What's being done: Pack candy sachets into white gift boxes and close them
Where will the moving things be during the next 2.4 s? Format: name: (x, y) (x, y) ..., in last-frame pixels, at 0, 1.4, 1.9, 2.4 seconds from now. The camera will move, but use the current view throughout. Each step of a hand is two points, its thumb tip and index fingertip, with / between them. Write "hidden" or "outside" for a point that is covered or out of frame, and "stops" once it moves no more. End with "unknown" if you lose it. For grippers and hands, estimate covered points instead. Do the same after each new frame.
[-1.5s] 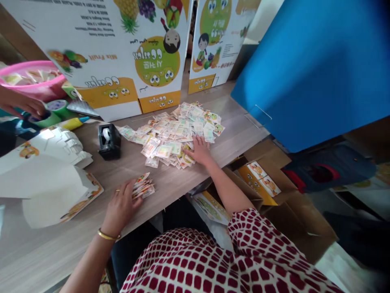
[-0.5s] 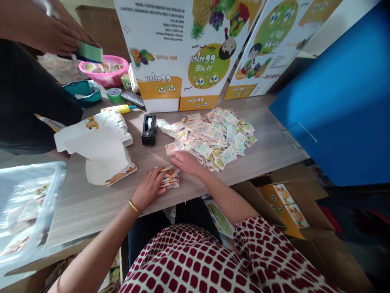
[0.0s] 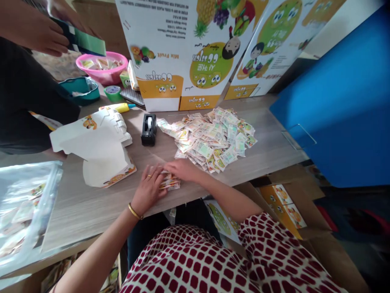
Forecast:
right hand: (170, 164)/(169, 165) (173, 135)/(172, 135) (171, 188)/(164, 169) (184, 151)/(181, 144)

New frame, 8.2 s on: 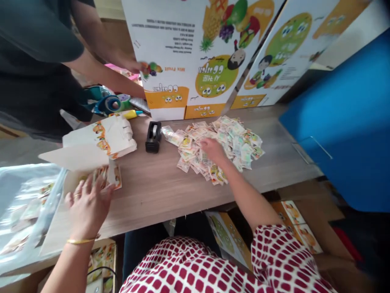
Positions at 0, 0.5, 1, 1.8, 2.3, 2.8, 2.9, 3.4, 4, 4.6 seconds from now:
stack of candy sachets: hidden hidden (158, 170) (158, 167) (158, 167) (155, 170) (157, 170) (156, 170) (158, 180) (162, 175)
left hand: (112, 187)/(106, 176) (164, 176)/(165, 174) (160, 166)/(164, 163) (160, 167)/(163, 163) (158, 163)/(165, 160) (160, 166)/(161, 164) (159, 166)/(162, 163) (153, 165)/(162, 165) (160, 174)/(164, 172) (161, 165)/(171, 169)
right hand: (204, 144)/(201, 142) (177, 141)/(176, 140) (175, 138)/(178, 129) (175, 135)/(170, 130) (169, 139)/(169, 141) (167, 133)/(171, 132) (167, 133)/(171, 129) (166, 163)/(168, 167) (187, 158)/(187, 155) (168, 182)/(163, 180)

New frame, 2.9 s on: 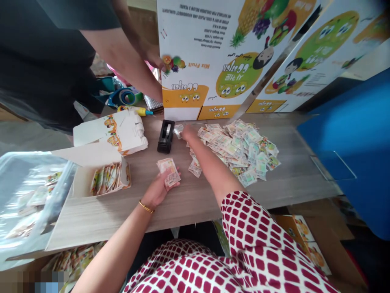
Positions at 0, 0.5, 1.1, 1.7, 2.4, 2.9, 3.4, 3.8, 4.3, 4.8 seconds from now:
stack of candy sachets: (169, 173) (169, 172) (170, 182) (175, 178) (177, 180) (178, 178) (181, 174) (180, 176) (182, 177) (180, 174)
left hand: (172, 168)/(174, 165) (166, 166)/(174, 167) (173, 177)/(175, 174) (174, 167)/(183, 173) (178, 184)/(178, 180) (179, 181)/(179, 174) (179, 180)/(180, 175) (180, 181)/(180, 176) (181, 178)/(180, 174) (180, 177)/(181, 170)
right hand: (180, 132)/(184, 129) (180, 166)/(181, 170) (200, 162)/(200, 158) (181, 187)/(175, 184) (196, 143)/(198, 141) (199, 141)/(195, 141) (196, 142)/(196, 140) (186, 160)/(185, 163) (192, 146)/(192, 147) (219, 134)/(221, 130)

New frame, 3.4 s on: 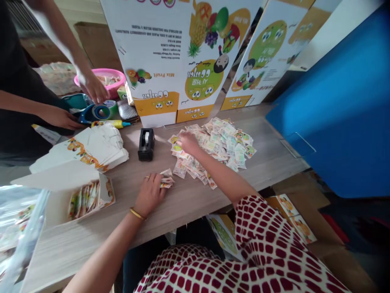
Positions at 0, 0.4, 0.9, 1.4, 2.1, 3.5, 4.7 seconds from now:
left hand: (164, 185)/(164, 180) (165, 186)/(165, 181) (165, 183)/(164, 179) (164, 182)/(164, 175) (165, 182)/(165, 172) (169, 189)/(171, 180) (167, 188)/(167, 178)
right hand: (176, 146)/(176, 144) (169, 164)/(168, 168) (172, 150)/(173, 151) (196, 134)/(198, 130) (176, 141)/(178, 139) (199, 145)/(194, 142) (212, 132)/(220, 131)

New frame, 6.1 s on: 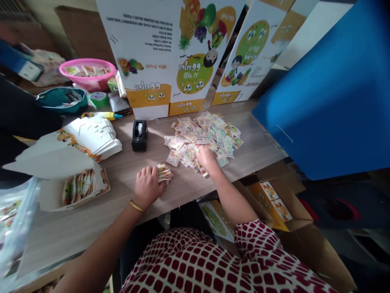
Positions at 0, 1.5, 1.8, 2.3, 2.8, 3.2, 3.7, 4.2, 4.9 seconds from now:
white gift box: (74, 186) (84, 188) (104, 182) (101, 174) (135, 187) (133, 185) (133, 188) (135, 188) (141, 190)
stack of candy sachets: (163, 173) (47, 195) (92, 174) (100, 171) (133, 189) (132, 183) (132, 186) hidden hidden
left hand: (163, 180)/(158, 173) (70, 202)/(36, 191) (98, 183)/(77, 169) (119, 173)/(98, 166) (119, 205)/(108, 188) (153, 200)/(152, 179) (145, 208)/(144, 187) (141, 202)/(150, 191) (141, 207)/(135, 182)
right hand: (200, 150)/(198, 151) (91, 163)/(95, 166) (113, 165)/(115, 169) (117, 162)/(118, 167) (144, 162)/(140, 165) (145, 170)/(139, 166) (139, 172)/(136, 168) (126, 176)/(119, 178) (146, 206)/(131, 179)

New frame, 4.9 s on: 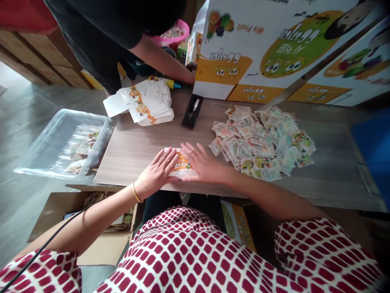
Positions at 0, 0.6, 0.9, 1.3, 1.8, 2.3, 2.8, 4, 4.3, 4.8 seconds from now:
white gift box: (180, 164) (177, 162) (179, 162) (179, 163) (179, 163) (178, 164) (177, 157) (161, 143) stops
left hand: (178, 179)/(182, 155) (168, 185)/(174, 180) (170, 184)/(172, 180) (170, 178)/(176, 171) (171, 183)/(172, 179) (177, 183)/(181, 168) (173, 171)/(183, 161) (168, 156)/(174, 143) (169, 156)/(174, 144) (169, 156)/(173, 147)
right hand: (182, 179)/(178, 150) (182, 174)/(172, 159) (182, 174)/(174, 163) (182, 174)/(176, 166) (176, 176)/(174, 165) (184, 183)/(174, 175) (195, 152)/(190, 150) (195, 105)/(194, 109) (206, 117)/(204, 121) (200, 131)/(199, 134)

